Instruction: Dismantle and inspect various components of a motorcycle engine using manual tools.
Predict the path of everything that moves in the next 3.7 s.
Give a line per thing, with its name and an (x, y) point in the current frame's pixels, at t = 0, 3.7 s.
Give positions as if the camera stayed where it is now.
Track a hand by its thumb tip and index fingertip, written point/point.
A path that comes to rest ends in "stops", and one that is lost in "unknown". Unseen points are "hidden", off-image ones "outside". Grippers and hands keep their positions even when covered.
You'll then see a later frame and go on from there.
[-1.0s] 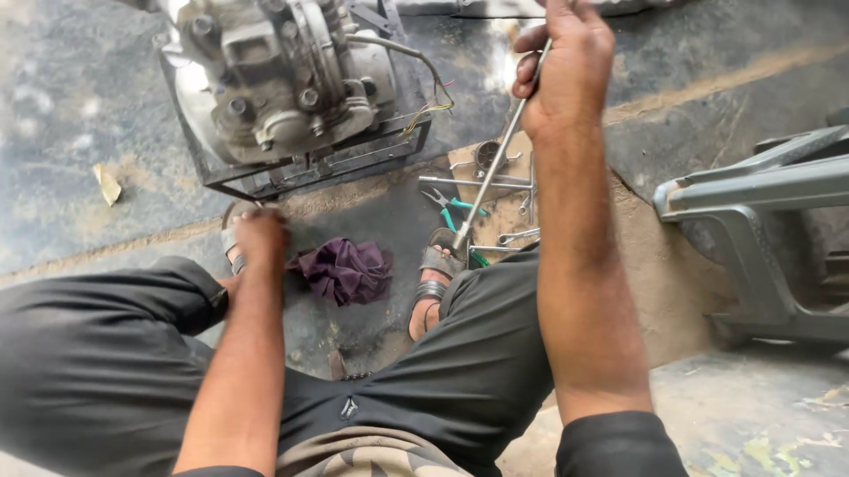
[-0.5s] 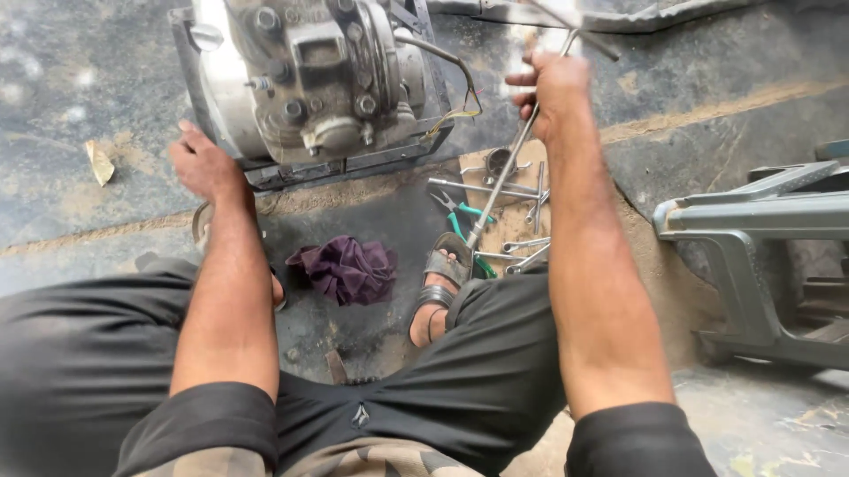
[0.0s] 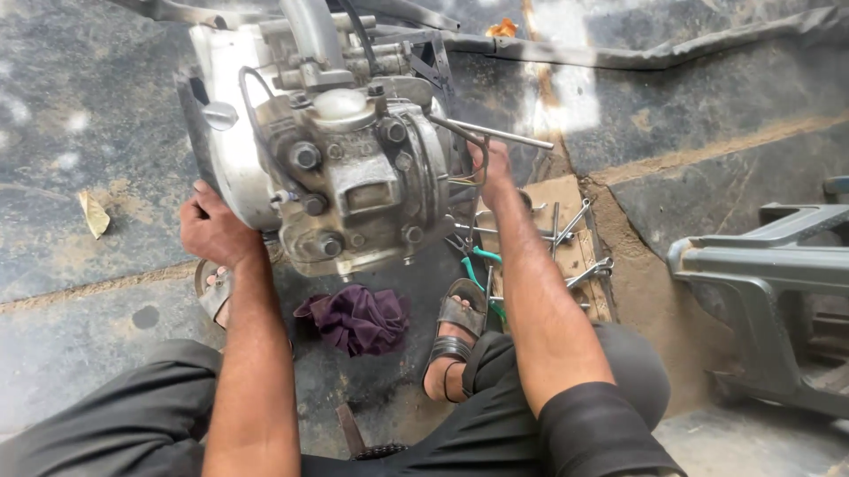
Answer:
motorcycle engine on metal stand: (332, 148) (330, 286)
T-handle socket wrench: (480, 179) (591, 186)
left hand: (195, 180)/(213, 196) (353, 276)/(187, 188)
right hand: (469, 138)/(470, 156) (574, 147)/(561, 148)

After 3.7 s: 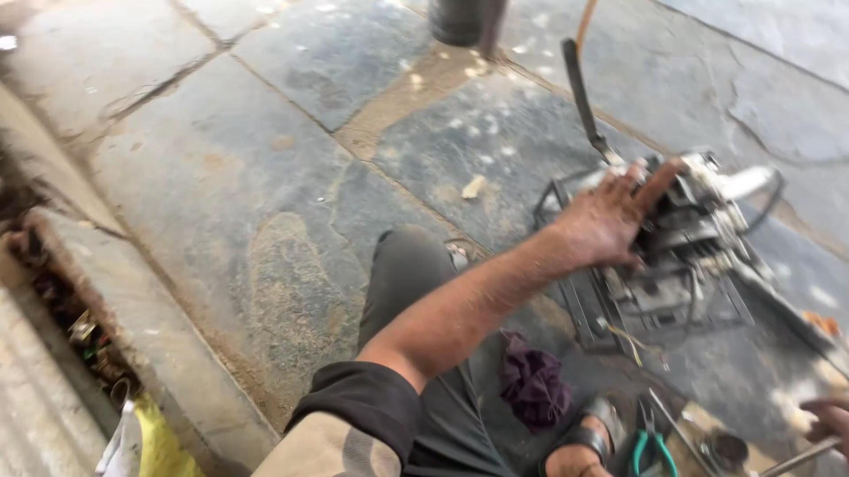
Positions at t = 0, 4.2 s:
motorcycle engine on metal stand: (663, 245) (638, 248)
T-handle socket wrench: (804, 457) (695, 355)
left hand: (638, 273)/(671, 159) (560, 282)/(591, 174)
right hand: (807, 407)/(788, 401) outside

